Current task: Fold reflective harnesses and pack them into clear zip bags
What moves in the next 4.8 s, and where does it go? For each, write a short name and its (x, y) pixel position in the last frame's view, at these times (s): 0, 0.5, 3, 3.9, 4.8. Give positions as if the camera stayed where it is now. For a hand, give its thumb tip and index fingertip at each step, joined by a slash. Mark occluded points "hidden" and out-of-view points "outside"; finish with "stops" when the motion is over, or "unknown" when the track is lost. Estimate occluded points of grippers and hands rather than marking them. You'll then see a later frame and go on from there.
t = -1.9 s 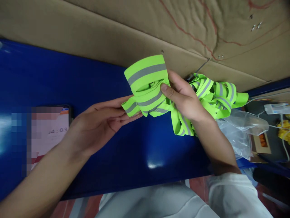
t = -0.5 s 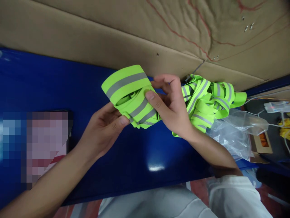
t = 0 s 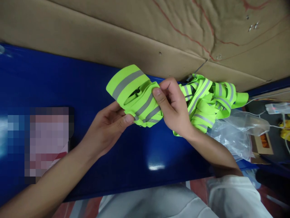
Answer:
neon green reflective harness: (136, 97) (133, 99) hidden (187, 140) (186, 156)
clear zip bag: hidden hidden (214, 144) (156, 132) (155, 142)
left hand: (135, 116)/(137, 104) (140, 120)/(136, 99) (189, 137)/(211, 130) (164, 149)/(172, 127) (171, 158)/(179, 139)
right hand: (153, 89)/(160, 99) (148, 96)/(152, 90) unknown

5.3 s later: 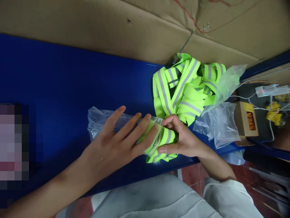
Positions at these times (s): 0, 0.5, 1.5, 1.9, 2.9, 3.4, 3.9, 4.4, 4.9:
neon green reflective harness: (160, 143) (161, 141) (152, 133) (149, 133) (137, 133) (131, 158) (141, 160) (139, 157) (137, 159)
clear zip bag: (125, 130) (128, 134) (117, 130) (117, 131) (117, 135) (131, 160) (142, 154) (139, 152) (137, 156)
left hand: (142, 139)/(155, 130) (151, 145)/(154, 125) (151, 155)/(152, 119) (151, 144)/(150, 118) (154, 145)/(154, 123) (156, 166)/(160, 142) unknown
right hand: (157, 154)/(162, 127) (161, 130)/(162, 123) (155, 149)/(154, 130) (154, 157)/(151, 126) (157, 145)/(151, 138) (173, 151)/(163, 155) (163, 147)/(161, 135) (162, 135)/(165, 136) (160, 137)/(162, 136)

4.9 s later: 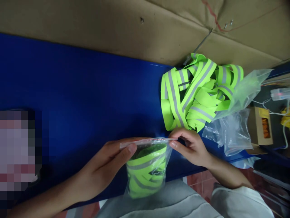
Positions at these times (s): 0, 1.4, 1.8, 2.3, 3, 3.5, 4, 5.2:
neon green reflective harness: (147, 171) (149, 178) (151, 180) (152, 184) (153, 184) (153, 185) (154, 185) (151, 181)
clear zip bag: (147, 167) (149, 173) (151, 176) (152, 180) (153, 180) (153, 182) (154, 181) (151, 178)
left hand: (138, 145)/(153, 141) (141, 152)/(154, 143) (145, 155)/(157, 146) (147, 158)/(160, 151) (148, 155)/(153, 157) (149, 156)/(155, 153) (145, 151)/(147, 153) (142, 153)/(147, 154)
right hand: (170, 145)/(171, 144) (168, 151)/(168, 148) (166, 154)/(166, 152) (163, 157)/(163, 155) (162, 157)/(162, 156) (161, 155)/(160, 152) (159, 156)/(160, 154) (163, 154)/(162, 151)

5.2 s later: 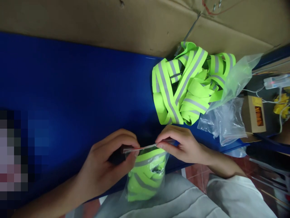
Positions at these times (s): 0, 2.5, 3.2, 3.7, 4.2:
neon green reflective harness: (196, 100) (196, 100) (197, 99) (206, 101) (215, 99)
crumpled clear plastic bag: (239, 76) (221, 78) (238, 71) stops
left hand: (136, 149)/(140, 150) (114, 141)/(119, 129) (113, 140)/(120, 132) (115, 153)/(122, 133) (116, 134)/(121, 117)
right hand: (158, 148)/(157, 145) (209, 104)/(231, 82) (176, 121)/(189, 91) (212, 112)/(228, 91) (234, 101)/(238, 89)

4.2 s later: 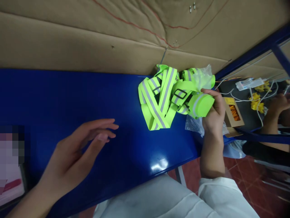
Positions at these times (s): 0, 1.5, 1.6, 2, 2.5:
neon green reflective harness: (193, 102) (133, 156) (134, 150) (136, 149) (136, 152)
left hand: (109, 133)/(114, 121) (113, 135)/(127, 137) unknown
right hand: (204, 101)/(204, 92) (145, 146)/(139, 125) (146, 146)/(140, 126) (147, 147)/(137, 132) (141, 153)/(130, 141)

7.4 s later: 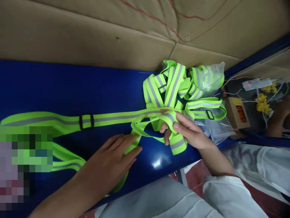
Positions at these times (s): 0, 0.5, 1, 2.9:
neon green reflective harness: (150, 122) (148, 125) (147, 131) (154, 121)
left hand: (131, 153)/(141, 149) (132, 150)/(152, 145) (135, 153)/(148, 151) (129, 139)/(134, 134)
right hand: (174, 126)/(162, 112) (166, 127)/(158, 115) (157, 149)/(152, 140) unknown

